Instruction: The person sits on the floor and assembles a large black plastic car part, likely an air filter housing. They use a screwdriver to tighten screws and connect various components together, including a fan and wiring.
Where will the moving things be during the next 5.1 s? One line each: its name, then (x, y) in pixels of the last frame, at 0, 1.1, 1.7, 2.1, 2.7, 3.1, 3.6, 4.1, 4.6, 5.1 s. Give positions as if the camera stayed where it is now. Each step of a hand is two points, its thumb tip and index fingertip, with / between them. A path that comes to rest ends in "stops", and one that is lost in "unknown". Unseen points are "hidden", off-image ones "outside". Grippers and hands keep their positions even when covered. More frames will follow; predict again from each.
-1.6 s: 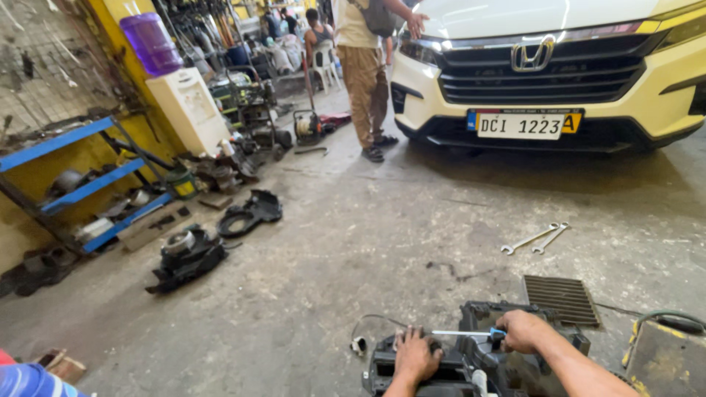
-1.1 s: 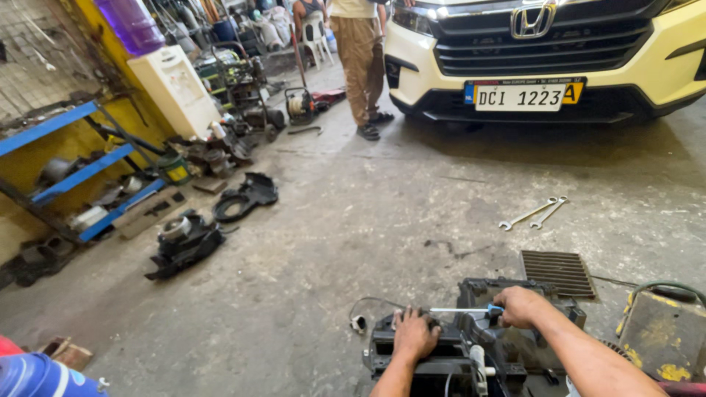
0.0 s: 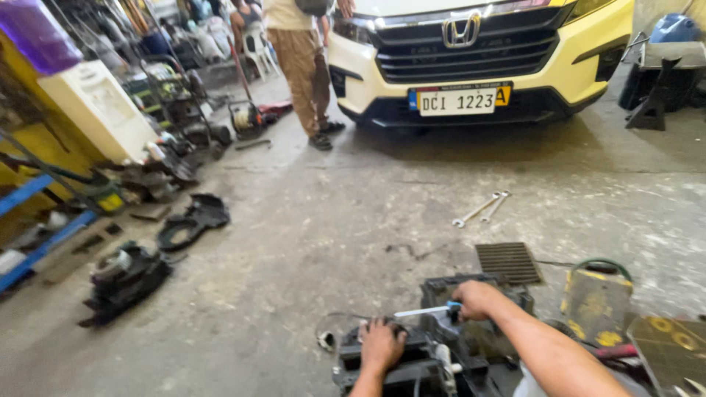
large black plastic air housing: (436, 344) (438, 334) (437, 328) stops
left hand: (405, 334)/(398, 326) (404, 331)/(395, 322) stops

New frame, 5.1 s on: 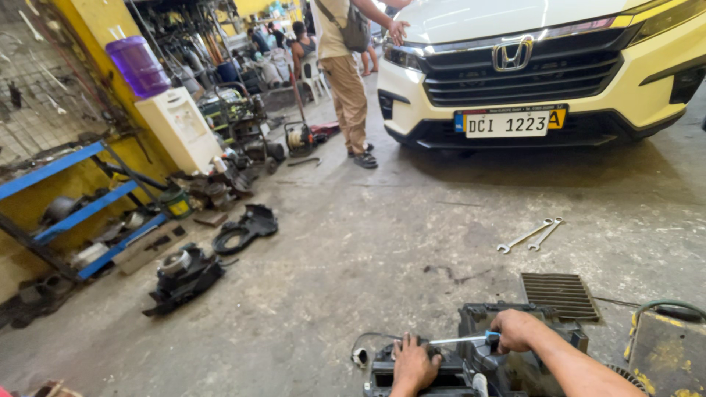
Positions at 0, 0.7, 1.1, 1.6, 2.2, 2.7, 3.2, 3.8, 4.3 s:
large black plastic air housing: (477, 360) (476, 359) (476, 362) (475, 362) (476, 353) (474, 361) (476, 361) (477, 379) outside
blue and black screwdriver: (477, 339) (476, 338) (476, 338) (475, 337) (484, 295) (490, 338) (496, 342) (489, 349) (493, 335)
left hand: (440, 357)/(427, 344) (441, 357)/(428, 345) (440, 357)/(427, 345) (439, 357)/(426, 343) (440, 359)/(429, 346) (440, 358)/(427, 347) (442, 360)/(431, 350) (438, 364)/(426, 353) (425, 368)/(415, 356)
right hand: (503, 353)/(496, 341) (504, 353)/(495, 341) (502, 353)/(494, 340) (503, 353)/(494, 341) (488, 319)/(492, 307) (504, 358)/(510, 349) (506, 357)/(514, 351) (502, 367)/(505, 353) (499, 347)/(495, 326)

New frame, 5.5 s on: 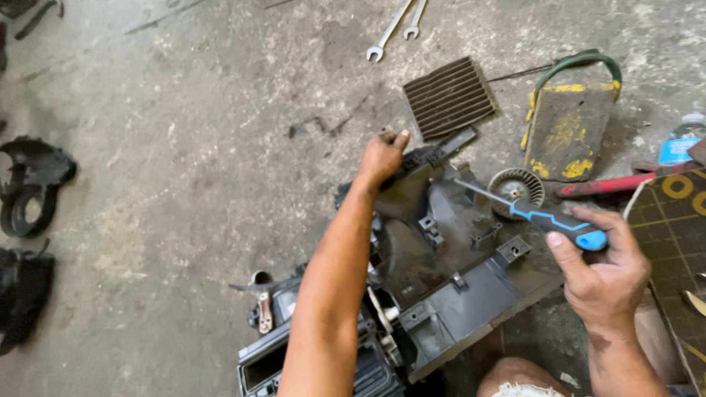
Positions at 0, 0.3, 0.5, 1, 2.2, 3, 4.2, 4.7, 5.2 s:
large black plastic air housing: (408, 287) (410, 282) (411, 281) (413, 277) (398, 267) (405, 270) (405, 278) (391, 275) (397, 264)
blue and black screwdriver: (529, 213) (544, 165) (462, 131) (440, 153) hidden (508, 153) (512, 92) (580, 188) (556, 227)
left hand: (409, 137)/(400, 143) (420, 152)/(410, 146) (424, 164)/(414, 155) (414, 163)/(412, 164) (377, 172)/(361, 169) (386, 183)/(364, 178) (410, 194)/(386, 184) (501, 188)/(501, 165) (372, 232)/(354, 205)
right hand: (551, 234)/(572, 214) (541, 163)/(567, 150) (451, 130)/(458, 120) (453, 160)/(439, 152) (421, 161)/(424, 150) (412, 162)/(425, 150) (480, 99)/(495, 87) (570, 123)/(572, 118) (511, 183)/(520, 175)

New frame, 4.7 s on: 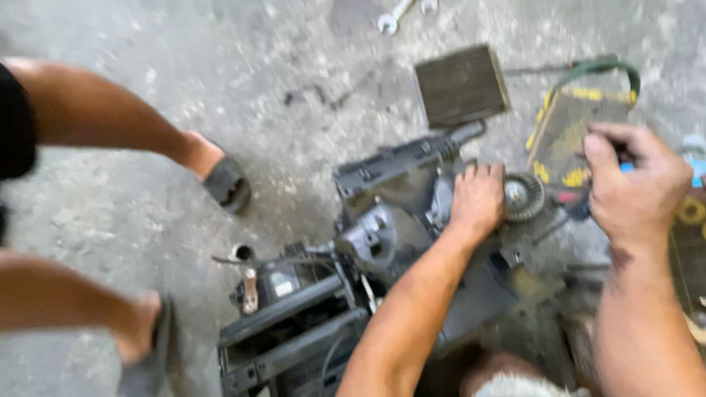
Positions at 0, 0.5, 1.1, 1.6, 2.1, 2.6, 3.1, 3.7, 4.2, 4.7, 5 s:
large black plastic air housing: (381, 270) (391, 262) (373, 271) (373, 271) (373, 271) (373, 271) (373, 271) (369, 255) (384, 187) (377, 163) (379, 166)
blue and black screwdriver: (585, 204) (541, 237) hidden hidden hidden hidden hidden hidden (493, 271) stops
black control cable with white connector: (240, 254) (240, 254) (271, 235) outside outside outside outside (426, 332) (519, 175) (460, 154) (463, 154)
left hand: (504, 193)/(506, 169) (366, 224)/(348, 193) (231, 236)/(228, 235) (121, 317)/(94, 320) (359, 393)/(335, 365) (398, 368)/(405, 349) outside/(458, 380) (352, 338)/(351, 332) (362, 236)/(326, 220) (336, 195)/(295, 178) (337, 201)/(293, 190)
right hand: (594, 137)/(596, 132) (509, 186)/(518, 179) (482, 121)/(493, 104) (301, 292)/(281, 241) outside/(427, 378) (405, 362)/(402, 356) (401, 325)/(396, 262) (389, 235)/(377, 192) (438, 84)/(442, 60) (450, 134)/(459, 126) (447, 137)/(461, 126)

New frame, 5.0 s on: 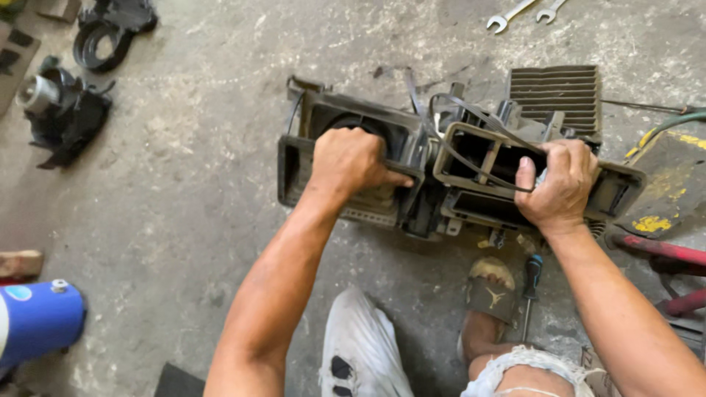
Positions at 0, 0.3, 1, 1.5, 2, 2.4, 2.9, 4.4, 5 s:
large black plastic air housing: (452, 165) (466, 157) (436, 148) (438, 217) (413, 222) (386, 209) (374, 204) (383, 160) (373, 174)
black control cable with white connector: (541, 176) (566, 116) (485, 105) (494, 163) (509, 93) hidden hidden hidden hidden
left hand: (406, 186)/(367, 165) (417, 175)/(371, 167) (379, 163)/(338, 152) (367, 218)/(326, 202) (335, 214)/(308, 203) (294, 205)/(282, 197) (299, 195)/(275, 186) (370, 133)/(335, 99) (357, 125)/(341, 118)
right hand: (530, 156)/(549, 149) (534, 109)/(556, 97) (475, 132)/(506, 96) (492, 177)/(517, 154) (528, 94)/(537, 91) (544, 149)/(544, 147) (478, 201)/(489, 178) (378, 174)/(391, 174) (373, 184)/(387, 188)

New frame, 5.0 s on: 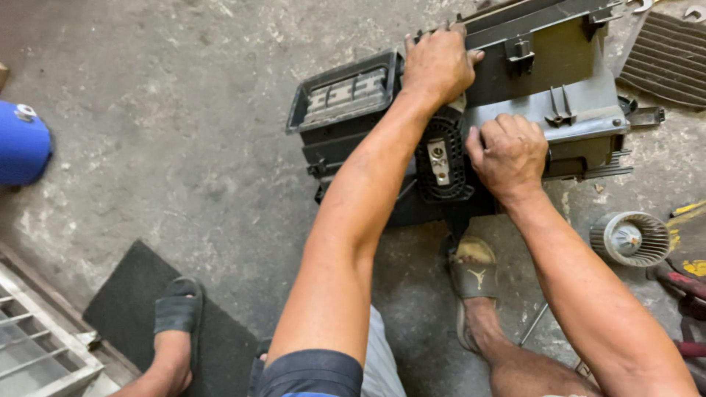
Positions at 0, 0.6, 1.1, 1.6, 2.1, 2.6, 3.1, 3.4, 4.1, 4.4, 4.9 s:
large black plastic air housing: (463, 121) (459, 122) (465, 132) (461, 135) (465, 129) (465, 122) (483, 137) (496, 131) (496, 209) (461, 227) (398, 223)
left hand: (477, 55)/(458, 40) (480, 60)/(461, 38) (513, 91)/(558, 38) (583, 75)/(574, 3) (583, 70)/(575, 1) (570, 72)/(556, 16) (563, 84)/(559, 25) (580, 92)/(584, 30) (469, 250)/(474, 195) (417, 269)/(418, 227) (303, 220)/(231, 114)
right hand: (471, 131)/(487, 141) (470, 149)/(485, 152) (609, 146)/(627, 141) (582, 152)/(613, 131) (563, 173)/(623, 149) (554, 176)/(611, 152) (580, 197)/(577, 199) (572, 204)/(569, 208) (584, 240)/(571, 240) (535, 227)/(508, 232) (467, 261)/(453, 248)

